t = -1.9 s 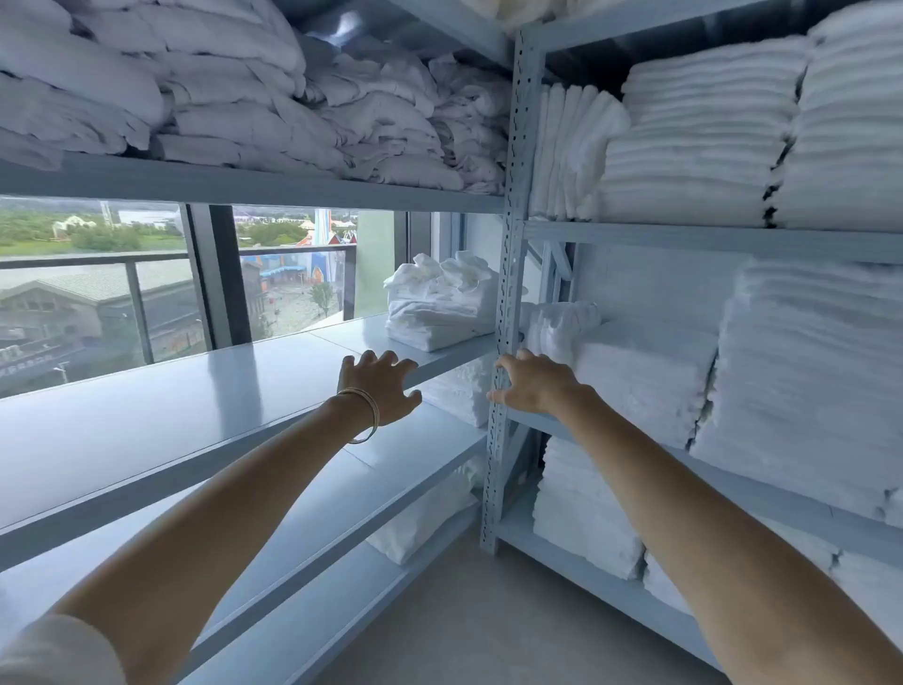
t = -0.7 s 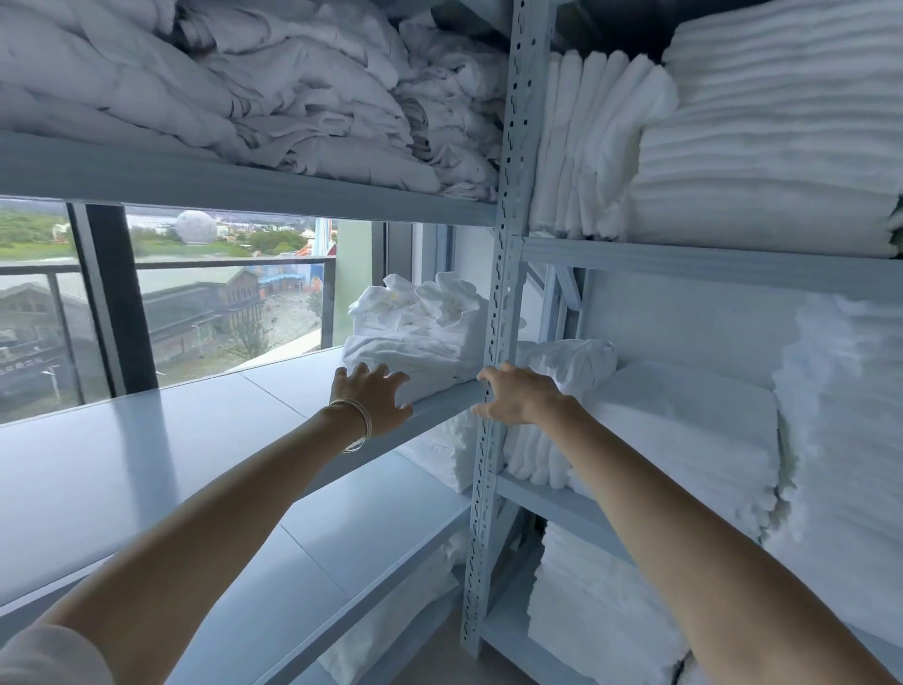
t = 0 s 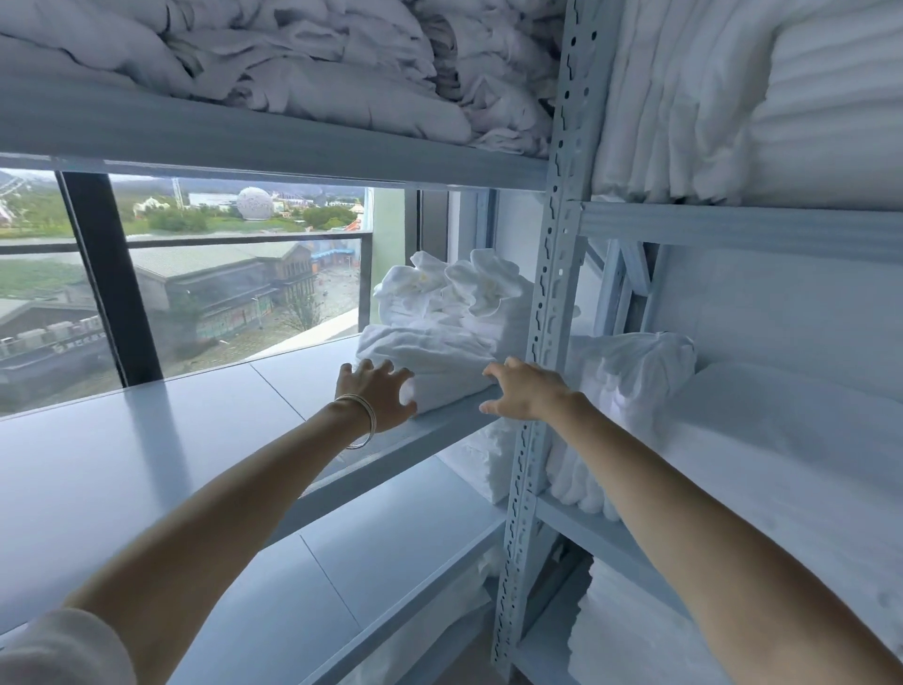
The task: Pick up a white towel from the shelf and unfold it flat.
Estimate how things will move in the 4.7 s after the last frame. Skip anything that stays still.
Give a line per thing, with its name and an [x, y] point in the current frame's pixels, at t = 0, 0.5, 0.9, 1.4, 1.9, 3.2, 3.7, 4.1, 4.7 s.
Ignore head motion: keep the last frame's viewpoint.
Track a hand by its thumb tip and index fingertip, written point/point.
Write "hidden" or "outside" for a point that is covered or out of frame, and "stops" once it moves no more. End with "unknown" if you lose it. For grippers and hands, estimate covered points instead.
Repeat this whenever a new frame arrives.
white towel: [430, 352] [430, 352] [430, 352] [430, 352] [417, 345] [87, 504] [46, 510] [54, 491] outside
left hand: [417, 397]/[413, 366] [406, 361]/[404, 338] [407, 349]/[404, 329] [416, 361]/[414, 338] [404, 359]/[409, 339] outside outside outside outside
right hand: [480, 403]/[487, 368] [451, 361]/[456, 335] [451, 347]/[451, 326] [444, 360]/[439, 339] [443, 353]/[435, 336] [104, 482]/[91, 453] [91, 522]/[68, 484] [113, 465]/[87, 454] [60, 514]/[21, 487]

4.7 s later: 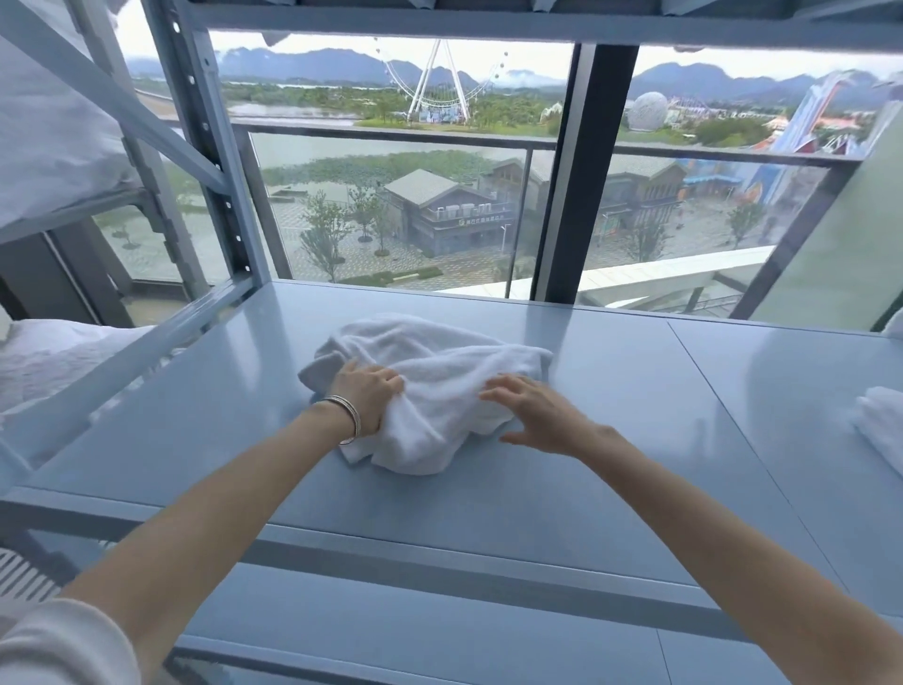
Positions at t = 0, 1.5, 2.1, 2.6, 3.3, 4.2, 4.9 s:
white towel: [423, 387] [460, 415] [427, 403] [375, 451] [342, 427] [313, 408] [290, 405]
left hand: [385, 415]/[405, 384] [468, 338]/[480, 321] [357, 288]/[338, 276] [246, 430]/[252, 385] [198, 385]/[219, 365] [291, 437]/[316, 440] [333, 428]/[341, 437]
right hand: [499, 439]/[481, 393] [535, 366]/[524, 354] [410, 236]/[396, 236] [314, 372]/[296, 369] [348, 295]/[323, 282] [422, 432]/[378, 412] [397, 425]/[364, 406]

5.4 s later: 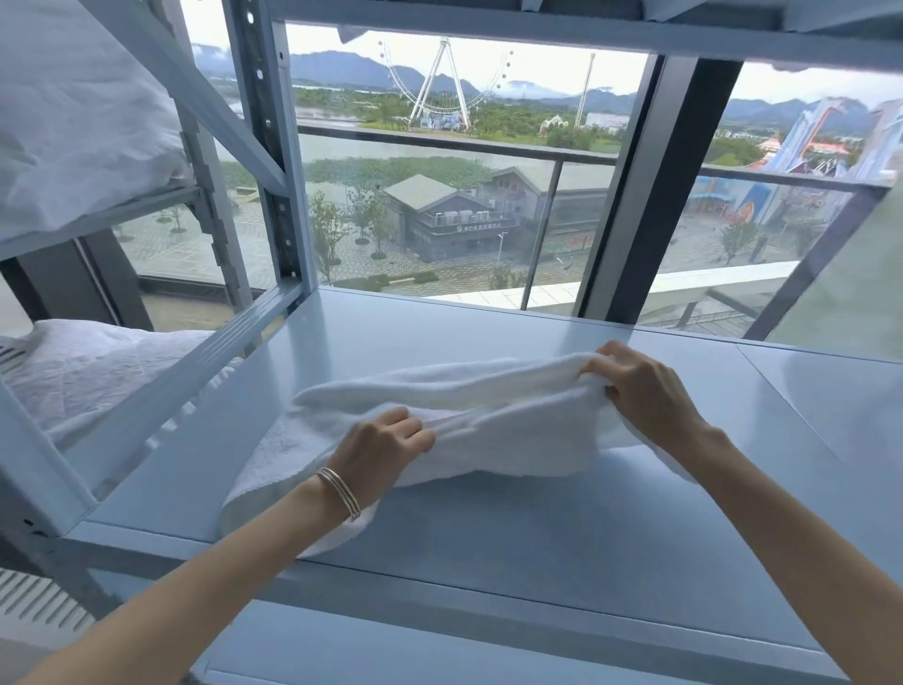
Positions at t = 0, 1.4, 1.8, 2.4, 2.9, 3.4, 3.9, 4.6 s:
white towel: [444, 427] [479, 477] [529, 486] [590, 490] [622, 507] [651, 483] [711, 489] [737, 485]
left hand: [399, 439]/[412, 455] [652, 580]/[672, 582] [631, 481]/[659, 482] [738, 533]/[730, 489] [730, 579]/[713, 523] [759, 529]/[738, 483] [674, 474]/[690, 456] [457, 441]/[475, 437]
right hand: [612, 385]/[589, 375] [672, 491]/[653, 488] [766, 505]/[764, 520] [828, 537]/[845, 561] [764, 550]/[739, 518] [773, 523]/[753, 483] [778, 498]/[756, 460] [668, 469]/[644, 440]

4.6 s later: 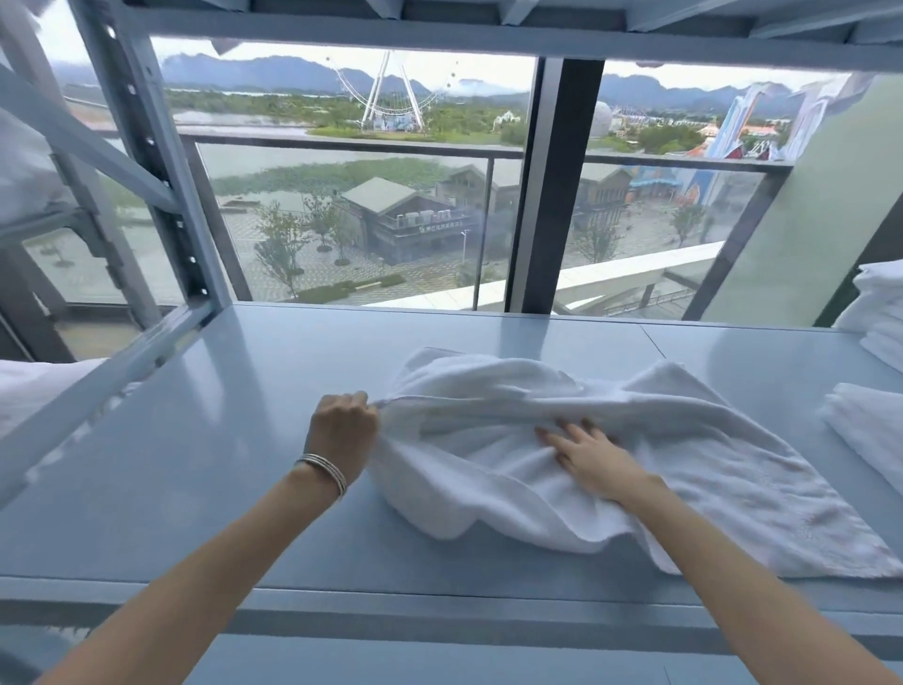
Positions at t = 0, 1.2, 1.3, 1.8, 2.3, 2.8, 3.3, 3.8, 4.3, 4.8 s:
white towel: [607, 459] [557, 465] [537, 466] [434, 465] [425, 463] [417, 466] [462, 439] [381, 451] [389, 453] [355, 462]
left hand: [344, 447]/[360, 440] [327, 399]/[341, 399] [287, 415]/[300, 410] [196, 459]/[200, 407] [183, 491]/[188, 462] [176, 475]/[226, 454] [184, 434]/[222, 433] [80, 503]/[104, 475] [179, 502]/[199, 496] [105, 484]/[127, 474]
right hand: [556, 451]/[537, 426] [492, 454]/[468, 407] [464, 426]/[450, 381] [206, 365]/[198, 355] [290, 448]/[291, 414] [283, 431]/[265, 434] [375, 409]/[360, 397] [209, 474]/[194, 474] [249, 504]/[237, 504] [214, 453]/[195, 436]

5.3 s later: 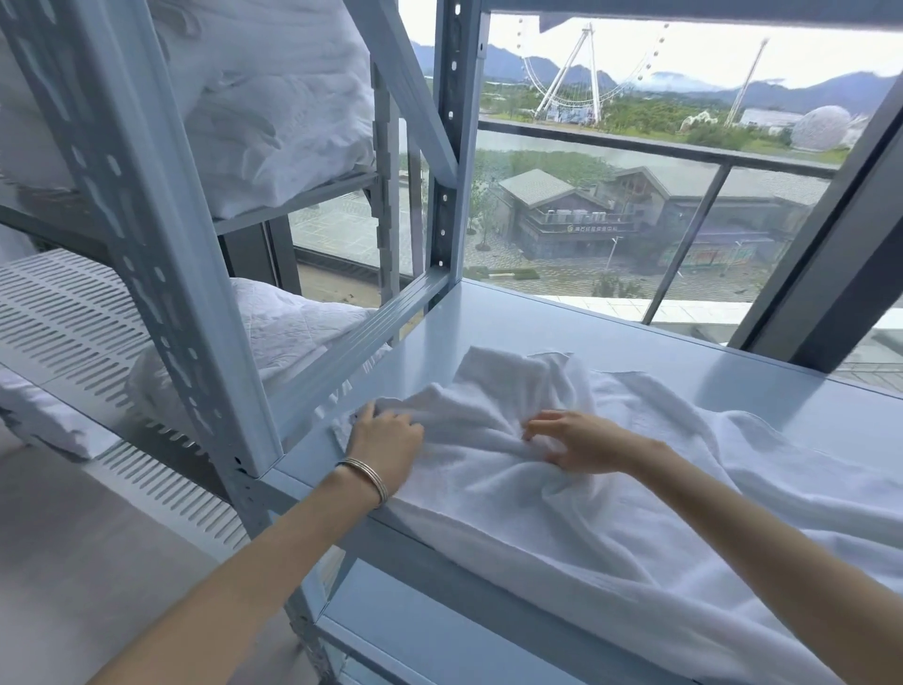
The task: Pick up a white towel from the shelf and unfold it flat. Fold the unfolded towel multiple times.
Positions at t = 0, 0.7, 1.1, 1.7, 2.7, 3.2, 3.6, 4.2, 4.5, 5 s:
white towel: [642, 508] [617, 513] [602, 502] [611, 497] [661, 473] [650, 495] [656, 493] [736, 527] [741, 536] [818, 577]
left hand: [402, 435]/[417, 426] [447, 451]/[462, 416] [461, 460]/[484, 435] [459, 433]/[463, 408] [517, 464]/[511, 415] [545, 529]/[562, 457] [640, 583]/[659, 498] outside outside outside
right hand: [540, 454]/[522, 441] [509, 382]/[492, 382] [500, 355]/[496, 355] [514, 361]/[502, 347] [558, 479]/[561, 426] [656, 548]/[669, 475] [743, 608]/[758, 548] outside outside outside

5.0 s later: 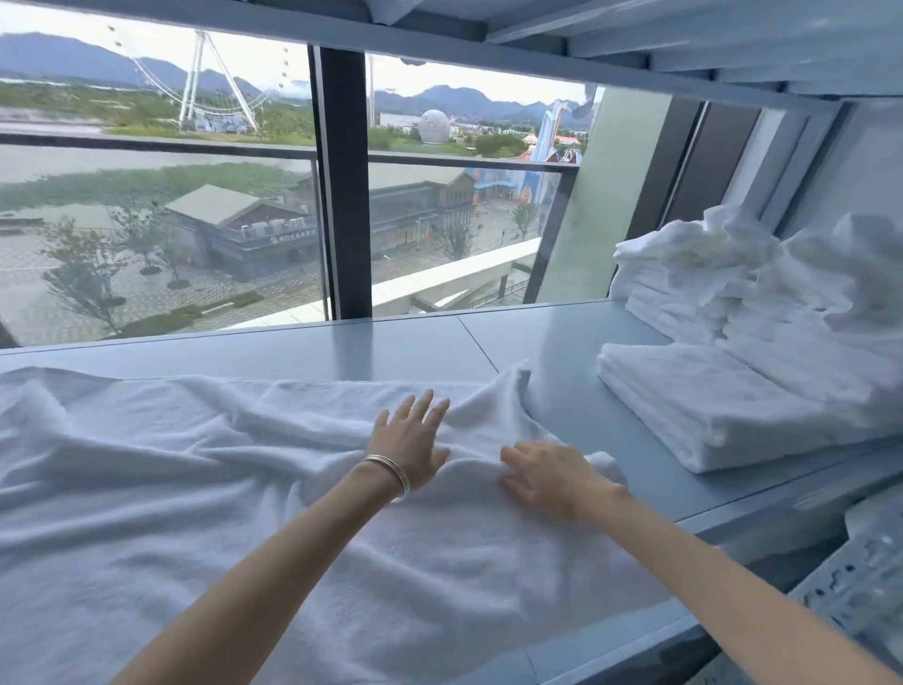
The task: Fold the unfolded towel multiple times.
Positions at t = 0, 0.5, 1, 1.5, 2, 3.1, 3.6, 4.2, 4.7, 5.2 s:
white towel: [261, 516] [289, 501] [273, 486] [285, 481] [294, 489] [229, 515] [93, 539] outside [149, 496] [226, 506]
left hand: [449, 444]/[445, 394] [464, 443]/[453, 410] [459, 452]/[438, 413] [474, 501]/[451, 438] [487, 521]/[468, 456] [387, 421]/[382, 406] outside outside [86, 565]/[138, 539] [257, 569]/[300, 514]
right hand: [499, 473]/[511, 461] [504, 437]/[506, 406] [477, 447]/[473, 418] [488, 477]/[481, 441] [555, 508]/[533, 474] [441, 435]/[419, 415] [13, 636]/outside outside [189, 541]/[198, 521] [356, 514]/[336, 508]

